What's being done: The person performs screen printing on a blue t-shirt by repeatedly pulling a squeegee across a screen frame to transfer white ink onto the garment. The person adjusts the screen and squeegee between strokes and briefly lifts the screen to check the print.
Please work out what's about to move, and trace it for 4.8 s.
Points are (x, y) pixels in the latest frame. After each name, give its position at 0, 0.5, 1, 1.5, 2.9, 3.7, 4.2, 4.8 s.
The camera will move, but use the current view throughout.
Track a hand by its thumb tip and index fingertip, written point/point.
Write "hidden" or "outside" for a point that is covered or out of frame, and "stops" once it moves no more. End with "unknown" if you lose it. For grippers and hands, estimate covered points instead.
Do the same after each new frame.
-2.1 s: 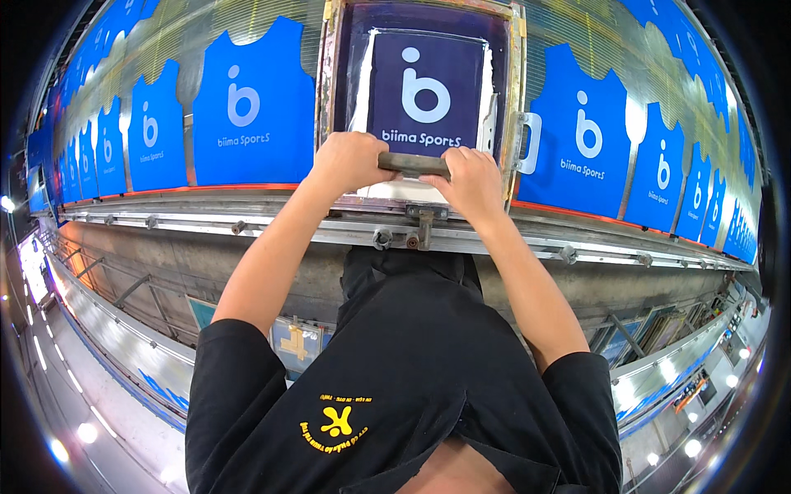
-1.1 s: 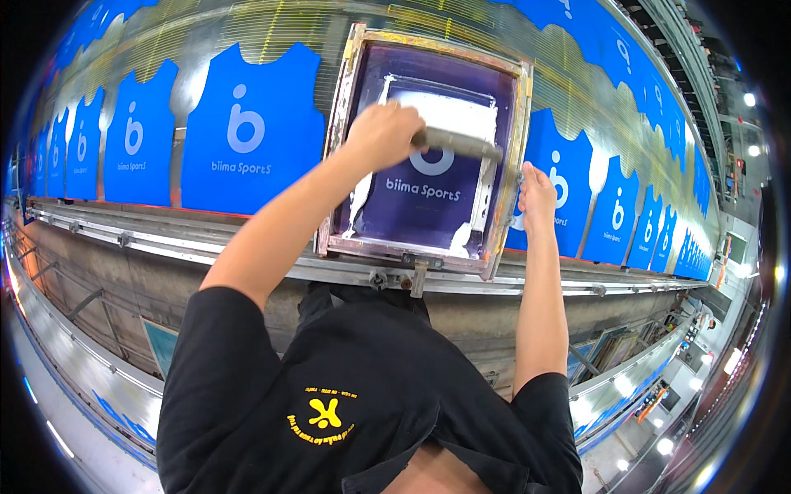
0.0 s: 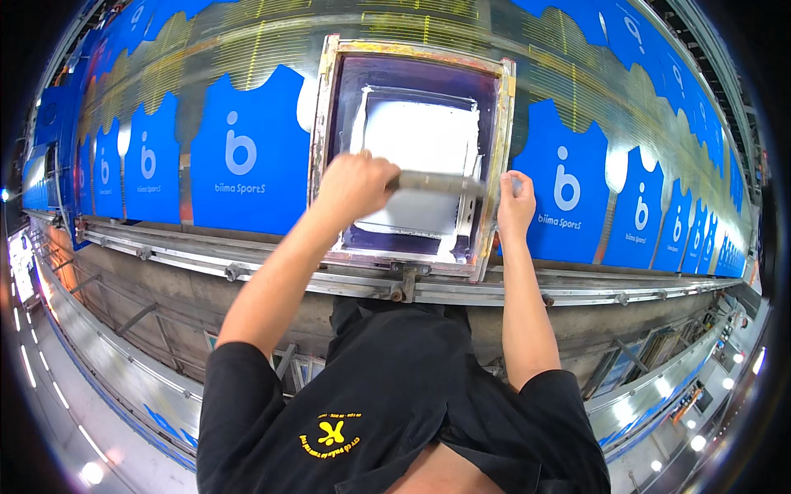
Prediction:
wooden screen printing frame with purple mesh: (413, 158) (411, 161) (411, 161) (411, 161) (411, 161) (411, 156) (394, 168) (556, 235)
ink-stained squeegee: (418, 185) (432, 86) (408, 237) (417, 175) (421, 228) (420, 94) (386, 263) (459, 251)
left hand: (389, 191)/(390, 177) (408, 98)/(395, 85) (372, 241)/(382, 225) (398, 188)/(382, 173) (404, 240)/(390, 225) (398, 104)/(399, 90) (357, 285)/(370, 262) (428, 256)/(427, 243)
right hand: (505, 173)/(509, 175) (463, 105)/(485, 82) (433, 254)/(439, 237) (439, 191)/(455, 174) (436, 240)/(459, 227) (510, 176)/(509, 178) (505, 170)/(501, 169) (635, 323)/(630, 308)

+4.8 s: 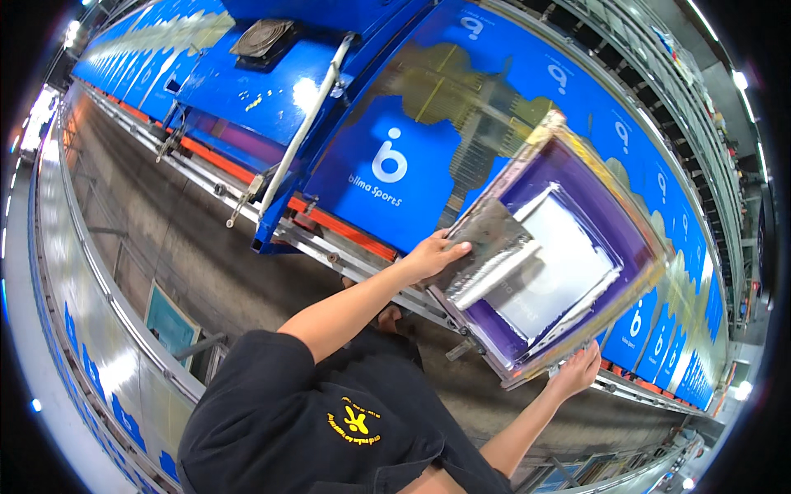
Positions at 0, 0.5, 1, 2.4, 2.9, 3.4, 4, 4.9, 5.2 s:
wooden screen printing frame with purple mesh: (548, 253) (520, 338) (161, 164) hidden (147, 212) (148, 172) (255, 115) (259, 131) (263, 135)
ink-stained squeegee: (486, 253) (434, 319) (119, 158) hidden (86, 200) (98, 174) (203, 102) (231, 93) (266, 78)
left hand: (470, 245)/(463, 248) (412, 306)/(397, 311) (97, 148)/(115, 144) unknown
right hand: (596, 345)/(591, 338) (591, 458)/(598, 446) (189, 302)/(195, 292) (536, 1)/(550, 15) outside (135, 209)/(157, 188) (319, 122)/(328, 123) (291, 141)/(306, 140) (290, 140)/(305, 143)

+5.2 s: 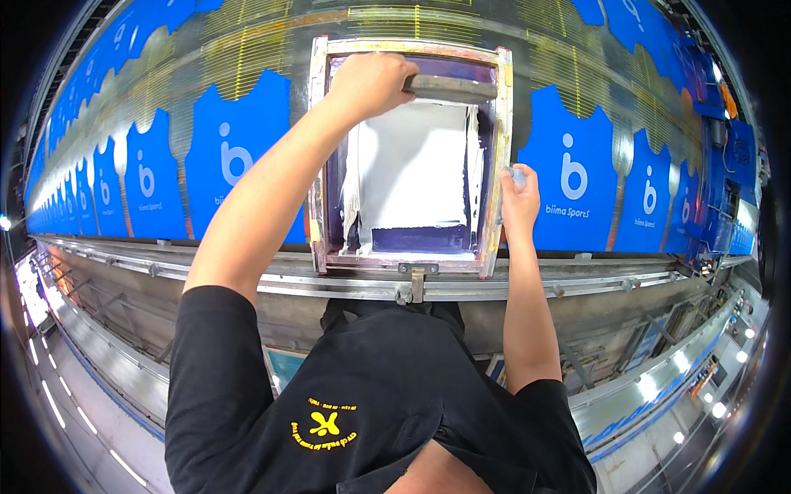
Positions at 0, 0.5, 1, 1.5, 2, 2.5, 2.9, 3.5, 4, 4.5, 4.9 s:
wooden screen printing frame with purple mesh: (412, 158) (408, 157) (408, 157) (408, 157) (408, 157) (408, 157) (408, 157) (408, 157) (409, 157) (365, 162) (247, 161)
ink-stained squeegee: (433, 89) (416, 83) (411, 240) (413, 192) (411, 180) (416, 83) (402, 232) (423, 140) (412, 143) (363, 253) (246, 243)
left hand: (408, 98)/(403, 85) (400, 94)/(381, 83) (374, 241)/(380, 231) (396, 202)/(375, 188) (387, 183)/(375, 176) (402, 101)/(379, 87) (384, 236)/(366, 224) (401, 153)/(390, 129) (383, 157)/(393, 137) (332, 258)/(341, 237) (226, 258)/(231, 236)
right hand: (503, 171)/(514, 166) (447, 91)/(464, 73) (438, 250)/(439, 234) (445, 203)/(455, 184) (441, 191)/(450, 175) (436, 100)/(459, 85) (419, 240)/(437, 227) (522, 158)/(527, 162) (520, 155)/(517, 158) (490, 136)/(489, 135) (335, 149)/(344, 146)

